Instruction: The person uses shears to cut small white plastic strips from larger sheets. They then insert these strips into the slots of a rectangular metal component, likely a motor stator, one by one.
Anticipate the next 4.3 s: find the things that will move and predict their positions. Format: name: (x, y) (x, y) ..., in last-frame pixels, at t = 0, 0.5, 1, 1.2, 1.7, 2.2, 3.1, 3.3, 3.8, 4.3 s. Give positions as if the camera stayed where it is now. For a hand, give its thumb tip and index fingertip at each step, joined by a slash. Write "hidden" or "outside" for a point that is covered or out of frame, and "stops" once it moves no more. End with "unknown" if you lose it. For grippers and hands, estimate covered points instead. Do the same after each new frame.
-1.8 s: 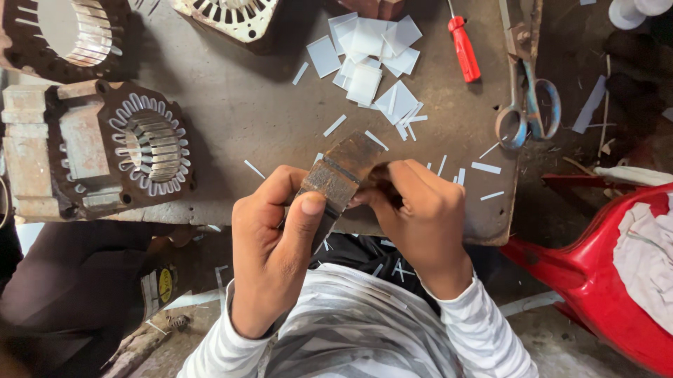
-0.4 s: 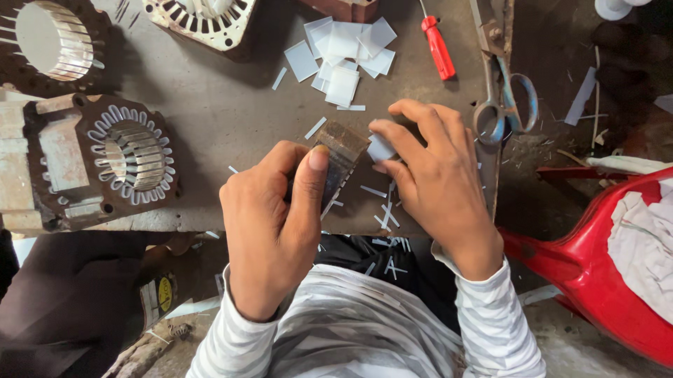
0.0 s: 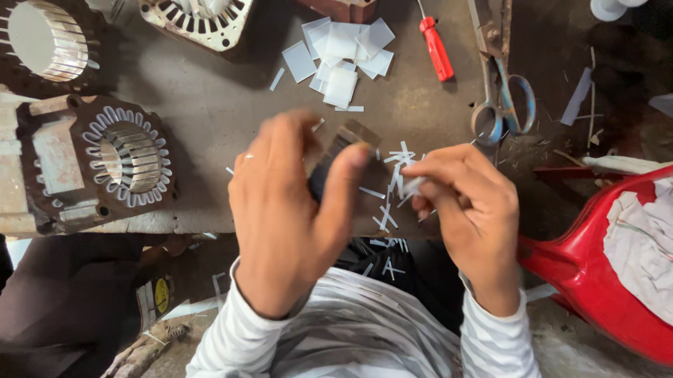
rectangular metal stator core: (339, 160) (337, 183) (337, 183) (337, 183) (337, 183) (308, 155) (327, 147) (329, 149) (325, 157) (342, 185)
small white plastic sheet: (412, 186) (420, 267) (395, 263) (393, 265) (393, 236) (358, 179) (360, 174) (358, 173) hidden hidden
left hand: (354, 147)/(309, 137) (413, 283)/(407, 260) (383, 267)/(386, 261) (381, 266)/(380, 270) (325, 253)/(324, 242) (280, 205)/(248, 146) (318, 181)/(286, 141) (323, 186)/(290, 142) (315, 194)/(287, 147) (324, 250)/(292, 186)
right hand: (423, 182)/(412, 175) (425, 256)/(434, 251) (417, 252)/(412, 249) (411, 251)/(409, 252) (405, 237)/(405, 220) (370, 181)/(374, 173) (356, 190)/(369, 163) (367, 180)/(373, 164) (359, 160)/(376, 146) (395, 118)/(402, 99)

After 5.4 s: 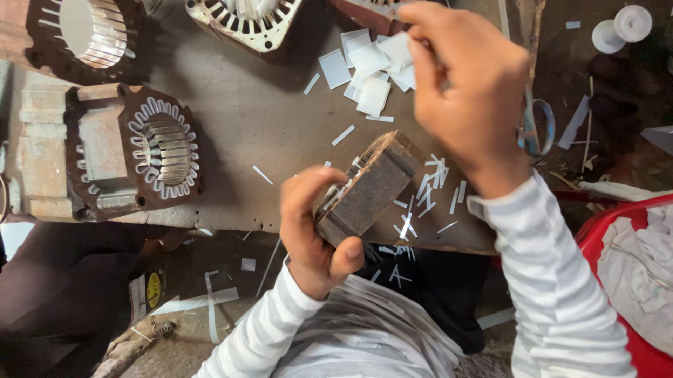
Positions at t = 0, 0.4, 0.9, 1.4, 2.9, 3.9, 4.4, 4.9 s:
rectangular metal stator core: (368, 189) (365, 190) (365, 190) (365, 190) (398, 152) (397, 156) (383, 190) (411, 192)
small white plastic sheet: (396, 50) (457, 248) (426, 265) (408, 267) hidden hidden hidden hidden
left hand: (356, 247)/(313, 187) (422, 302)/(411, 254) (412, 270)/(412, 256) (392, 271)/(395, 265) (395, 140)/(374, 171) (393, 142)/(364, 175) (386, 186)/(369, 206) (463, 225)/(416, 228)
right hand: (418, 38)/(409, 15) (471, 230)/(482, 211) (446, 251)/(447, 255) (423, 266)/(424, 257) (406, 183)/(418, 172) (401, 162)/(435, 151) (456, 126)/(467, 105) (395, 79)/(393, 58)

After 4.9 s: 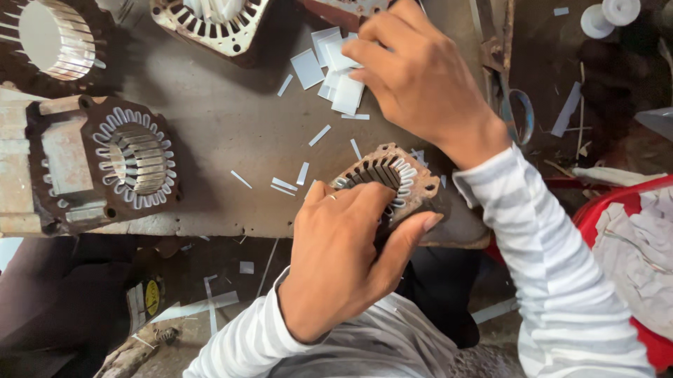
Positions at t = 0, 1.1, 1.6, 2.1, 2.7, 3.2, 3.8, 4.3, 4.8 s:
rectangular metal stator core: (384, 189) (368, 185) (368, 185) (368, 185) (368, 185) (350, 157) (374, 155) (375, 158) (374, 179)
small white plastic sheet: (343, 55) (514, 167) (410, 247) (406, 268) (401, 234) (384, 187) (392, 187) (389, 184) hidden
left hand: (430, 219)/(385, 225) (407, 321)/(395, 290) (398, 259)/(393, 252) (394, 271)/(397, 265) (301, 255)/(296, 218) (321, 185)/(310, 131) (371, 187)/(337, 131) (370, 179)/(337, 129) (366, 216)/(338, 152)
right hand: (361, 77)/(356, 56) (523, 145)/(505, 154) (420, 244)/(430, 230) (427, 253)/(422, 253) (412, 234)/(421, 222) (397, 189)/(404, 184) (384, 193)/(399, 172) (394, 187)/(413, 168) (398, 162)/(418, 148)

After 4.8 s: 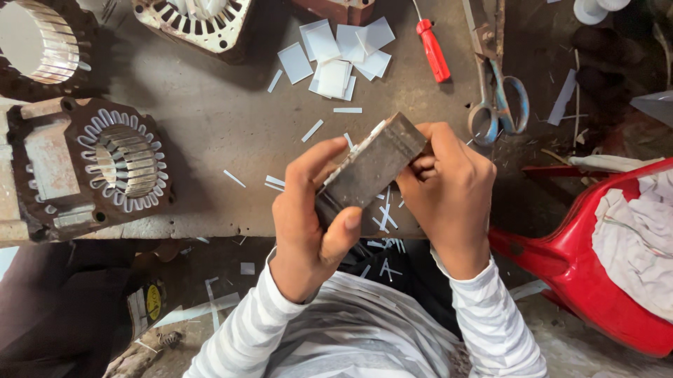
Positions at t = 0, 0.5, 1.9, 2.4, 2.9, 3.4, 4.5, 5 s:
rectangular metal stator core: (370, 170) (371, 173) (366, 171) (366, 171) (366, 171) (366, 171) (392, 159) (403, 148)
small white plastic sheet: (350, 42) (350, 42) (453, 65) (423, 244) (417, 255) (404, 258) hidden hidden
left hand: (363, 209)/(332, 144) (349, 242)/(332, 154) (365, 307)/(350, 275) (406, 252)/(406, 234) (406, 260)/(406, 245) (387, 256)/(395, 252) (397, 167)/(374, 169) (422, 154)/(389, 132)
right hand: (394, 152)/(414, 137) (413, 64)/(411, 47) (490, 59)/(477, 68) (436, 245)/(439, 228) (435, 240)/(437, 243) (404, 264)/(406, 238) (407, 186)/(417, 179) (404, 185)/(416, 170)

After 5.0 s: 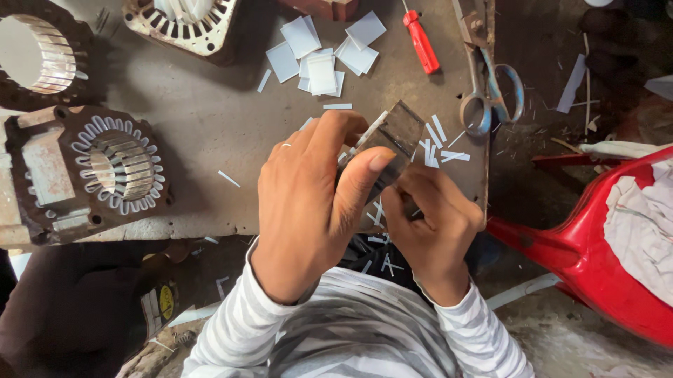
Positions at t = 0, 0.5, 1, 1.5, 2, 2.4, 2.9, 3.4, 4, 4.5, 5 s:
rectangular metal stator core: (383, 147) (383, 146) (384, 145) (349, 193) (317, 183) (332, 176) (323, 183) (323, 183) (323, 183) (323, 183) (353, 127)
small white plastic sheet: (365, 29) (365, 29) (365, 29) (365, 29) (376, 32) (396, 184) (403, 221) (420, 254) (401, 271) (390, 238) (371, 155)
left hand: (389, 151)/(364, 131) (389, 148)/(360, 127) (380, 139)/(353, 100) (301, 207)/(293, 142) (266, 197)/(289, 199) (279, 192)/(235, 153) (381, 277)/(379, 264) (404, 266)/(402, 253) (388, 274)/(391, 274) (285, 304)/(266, 251) (341, 160)/(292, 75)
right hand: (390, 184)/(400, 168) (390, 188)/(403, 173) (395, 153)/(420, 140) (421, 133)/(430, 113) (382, 115)/(382, 81) (389, 239)/(405, 209) (407, 235)/(414, 221) (427, 248)/(439, 237) (413, 259)/(409, 257) (398, 236)/(404, 227) (376, 162)/(382, 152)

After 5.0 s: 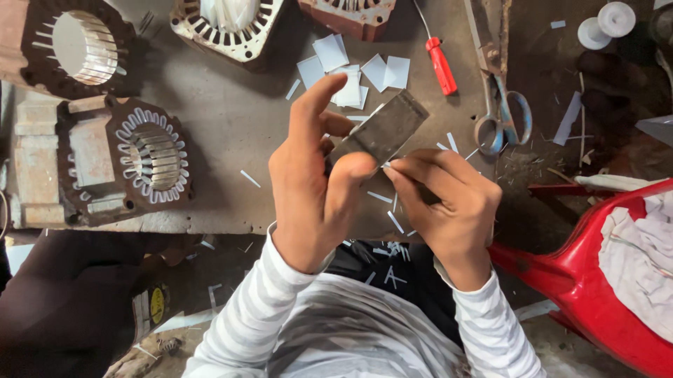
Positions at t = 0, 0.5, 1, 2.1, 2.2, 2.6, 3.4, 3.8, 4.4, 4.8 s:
rectangular metal stator core: (379, 134) (391, 124) (391, 122) (384, 124) (382, 122) (341, 175) (338, 180) (338, 180) (338, 180) (344, 176)
small white plastic sheet: (396, 72) (396, 72) (396, 72) (396, 72) (396, 72) (396, 72) (405, 245) (407, 255) (388, 257) (369, 187)
left hand: (378, 156)/(333, 84) (400, 109)/(361, 69) (402, 104)/(364, 62) (372, 109)/(358, 78) (366, 115)/(352, 83) (299, 212)/(291, 154) (394, 271)/(379, 226) (397, 266)/(397, 251) (376, 268)/(380, 260) (316, 244)/(274, 165)
right hand: (395, 168)/(402, 159) (396, 163)/(403, 152) (392, 165)/(400, 157) (389, 145)/(410, 138) (396, 143)/(410, 136) (405, 112)/(395, 69) (423, 253)/(430, 247) (425, 247)/(431, 247) (404, 254)/(401, 246) (383, 191)/(390, 183)

